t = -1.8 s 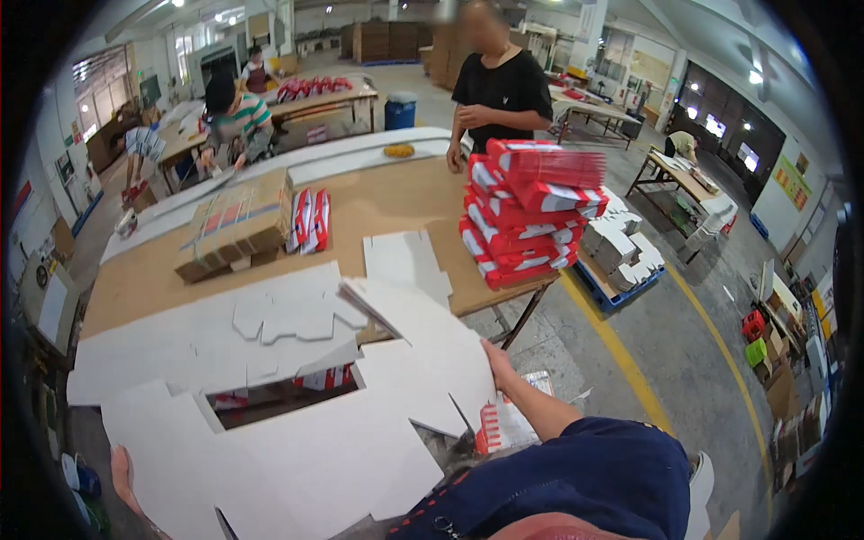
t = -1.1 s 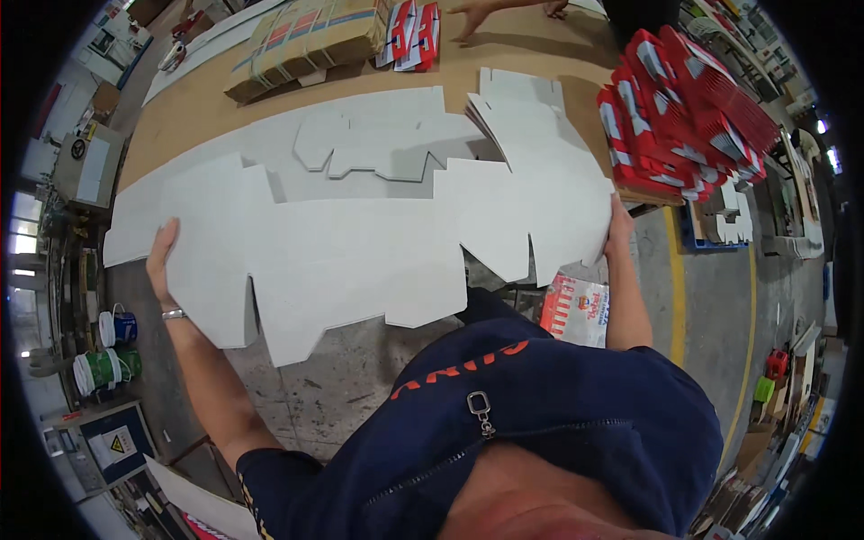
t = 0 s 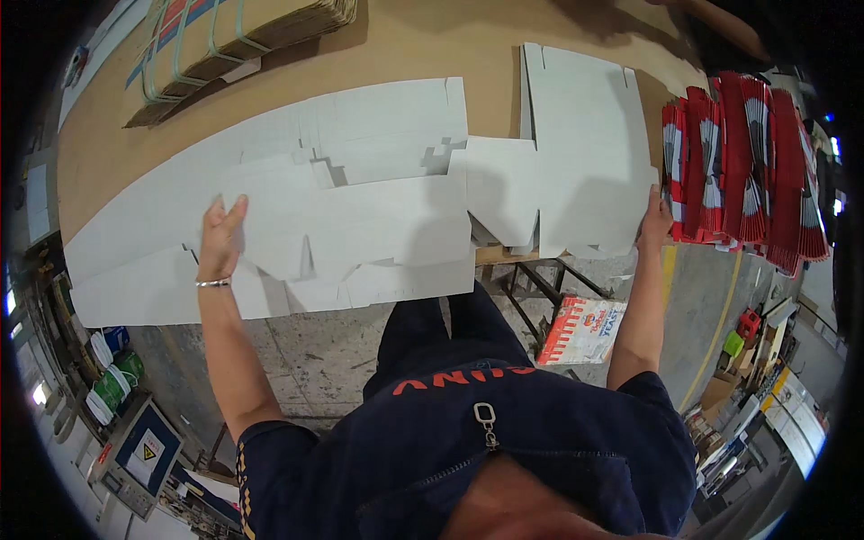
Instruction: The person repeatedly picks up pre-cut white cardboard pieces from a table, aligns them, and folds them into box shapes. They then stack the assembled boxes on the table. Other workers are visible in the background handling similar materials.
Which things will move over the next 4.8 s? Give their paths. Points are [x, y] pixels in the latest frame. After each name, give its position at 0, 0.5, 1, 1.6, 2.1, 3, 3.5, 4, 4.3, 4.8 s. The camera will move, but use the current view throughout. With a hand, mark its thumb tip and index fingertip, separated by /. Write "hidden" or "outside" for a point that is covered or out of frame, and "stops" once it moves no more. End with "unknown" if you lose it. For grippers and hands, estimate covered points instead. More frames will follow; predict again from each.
stack of white die-cut cardboard blanks: [452, 209] [450, 203] [491, 188] [481, 172] [469, 168] [500, 181] [524, 175] [521, 126] [515, 137] [511, 148]
left hand: [243, 196]/[245, 186] [266, 191]/[234, 171] [439, 243]/[425, 168] [422, 236]/[409, 159] [430, 230]/[418, 157] [411, 202]/[407, 149] [407, 183]/[396, 143] [413, 147]/[400, 124] [423, 165]/[409, 115] [430, 158]/[421, 123]
right hand: [655, 188]/[645, 195] [634, 192]/[641, 191] [614, 134]/[627, 140] [604, 122]/[608, 124] [606, 122]/[606, 127] [665, 165]/[662, 152] [727, 194]/[725, 180] [705, 190]/[707, 173] [707, 183]/[710, 169] [715, 196]/[711, 175]

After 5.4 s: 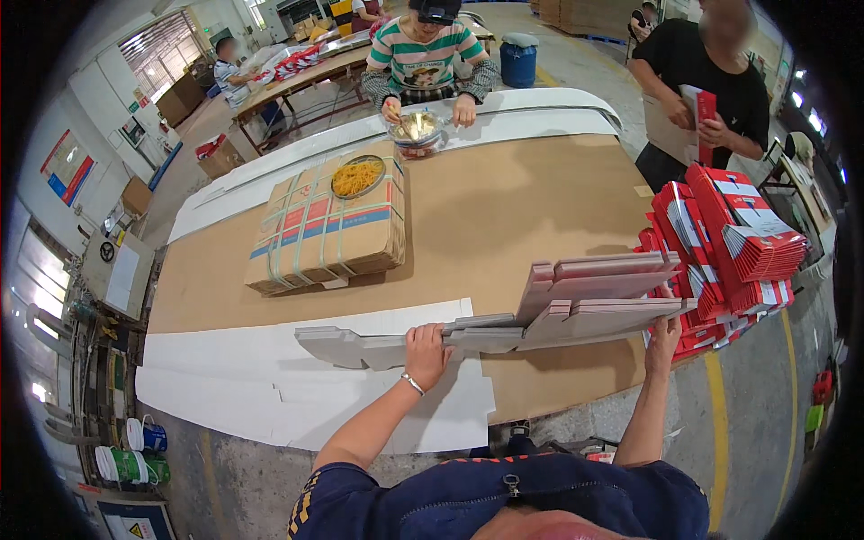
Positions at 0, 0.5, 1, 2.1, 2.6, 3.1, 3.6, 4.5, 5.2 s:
stack of white die-cut cardboard blanks: [497, 335] [507, 344] [506, 353] [502, 337] [508, 337] [499, 335] [500, 339] [519, 324] [563, 301]
left hand: [452, 349]/[441, 327] [446, 353]/[443, 330] [446, 362]/[447, 344] [464, 359]/[452, 330] [463, 351]/[451, 327] [457, 350]/[451, 334] [459, 353]/[450, 338] [438, 338]/[423, 325] [452, 338]/[437, 314]
right hand: [665, 315]/[662, 294] [675, 322]/[659, 302] [688, 314]/[664, 275] [681, 280]/[676, 264] [675, 288]/[677, 273] [675, 307]/[666, 292] [674, 313]/[661, 299] [633, 289]/[633, 287] [634, 298]/[634, 291]

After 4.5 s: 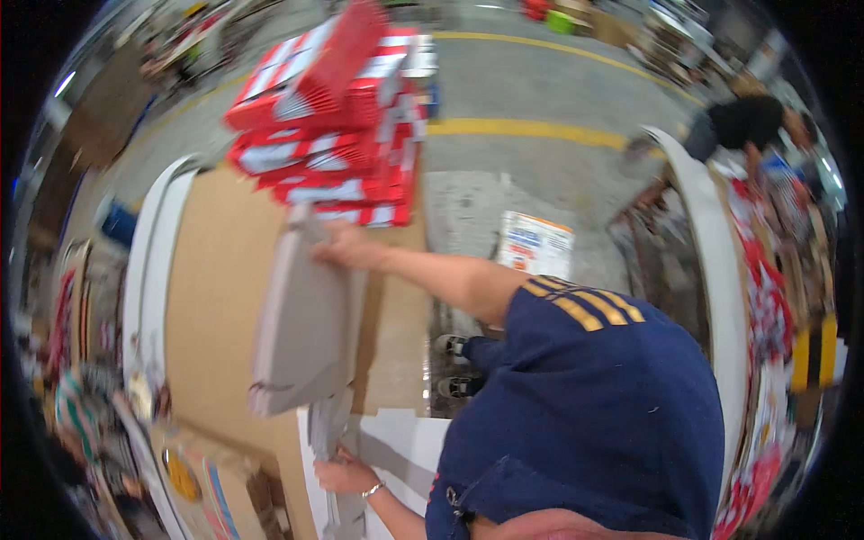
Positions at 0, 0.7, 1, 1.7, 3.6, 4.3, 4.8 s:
stack of white die-cut cardboard blanks: [321, 385] [305, 333] [320, 385] [337, 395] [415, 471] [444, 488] [443, 507]
left hand: [335, 451]/[320, 464] [336, 439]/[310, 450] [332, 450]/[311, 462] [345, 445]/[328, 451] [422, 532]/[402, 525] [452, 530]/outside outside
right hand: [302, 260]/[307, 249] [305, 271]/[306, 256] [313, 267]/[308, 251] [351, 233]/[353, 231] [316, 276]/[341, 270] [342, 360]/[364, 345] [350, 382]/[366, 367]

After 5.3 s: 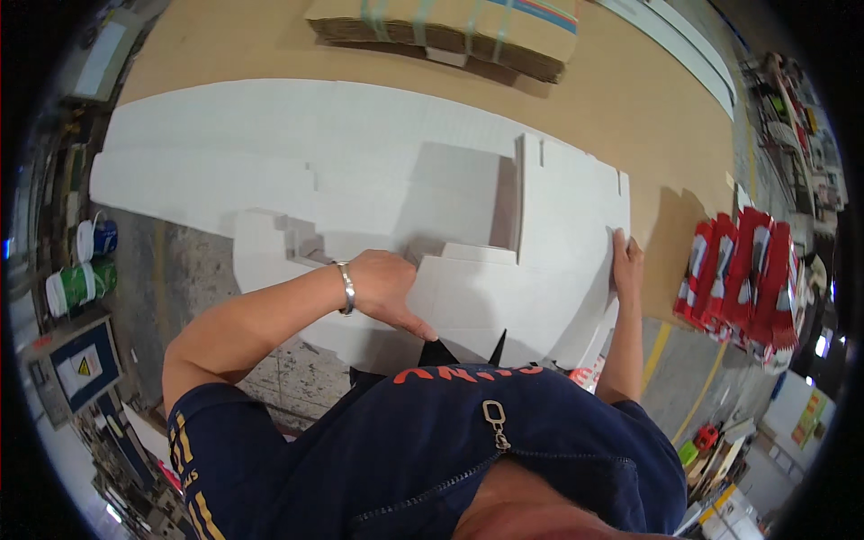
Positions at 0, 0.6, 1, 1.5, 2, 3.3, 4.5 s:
stack of white die-cut cardboard blanks: [466, 300] [466, 279] [457, 261] [451, 243] [457, 246] [384, 228] [336, 221]
left hand: [427, 344]/[379, 300] [430, 312]/[385, 273] [423, 286]/[380, 249] [424, 256]/[392, 232] [430, 251]/[403, 226] [471, 250]/[470, 217] [339, 225]/[337, 209]
right hand: [619, 232]/[619, 246] [616, 228]/[615, 251] [612, 218]/[610, 246] [589, 211]/[599, 222] [596, 213]/[606, 219] [305, 178]/[318, 153] [303, 173]/[313, 168]

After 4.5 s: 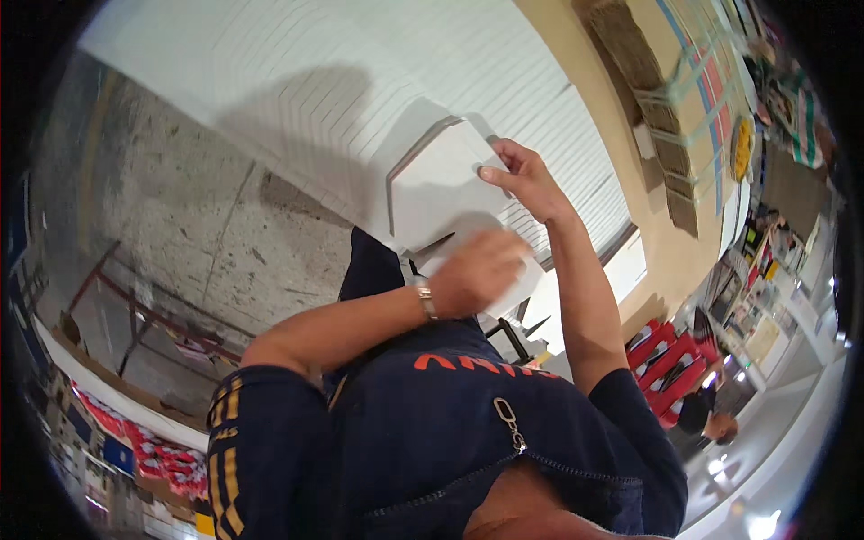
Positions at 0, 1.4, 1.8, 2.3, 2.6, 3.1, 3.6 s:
stack of white die-cut cardboard blanks: [513, 277] [524, 272] [529, 269] [530, 272] [535, 273] [529, 271] [526, 269]
left hand: [509, 278]/[521, 264] [403, 121]/[375, 93] [399, 122]/[370, 108] [406, 122]/[383, 93] [404, 121]/[381, 93] [402, 117]/[368, 82] [400, 114]/[370, 83]
right hand: [482, 174]/[481, 160] [605, 289]/[599, 295] [606, 287]/[604, 292] [614, 284]/[603, 290] stops

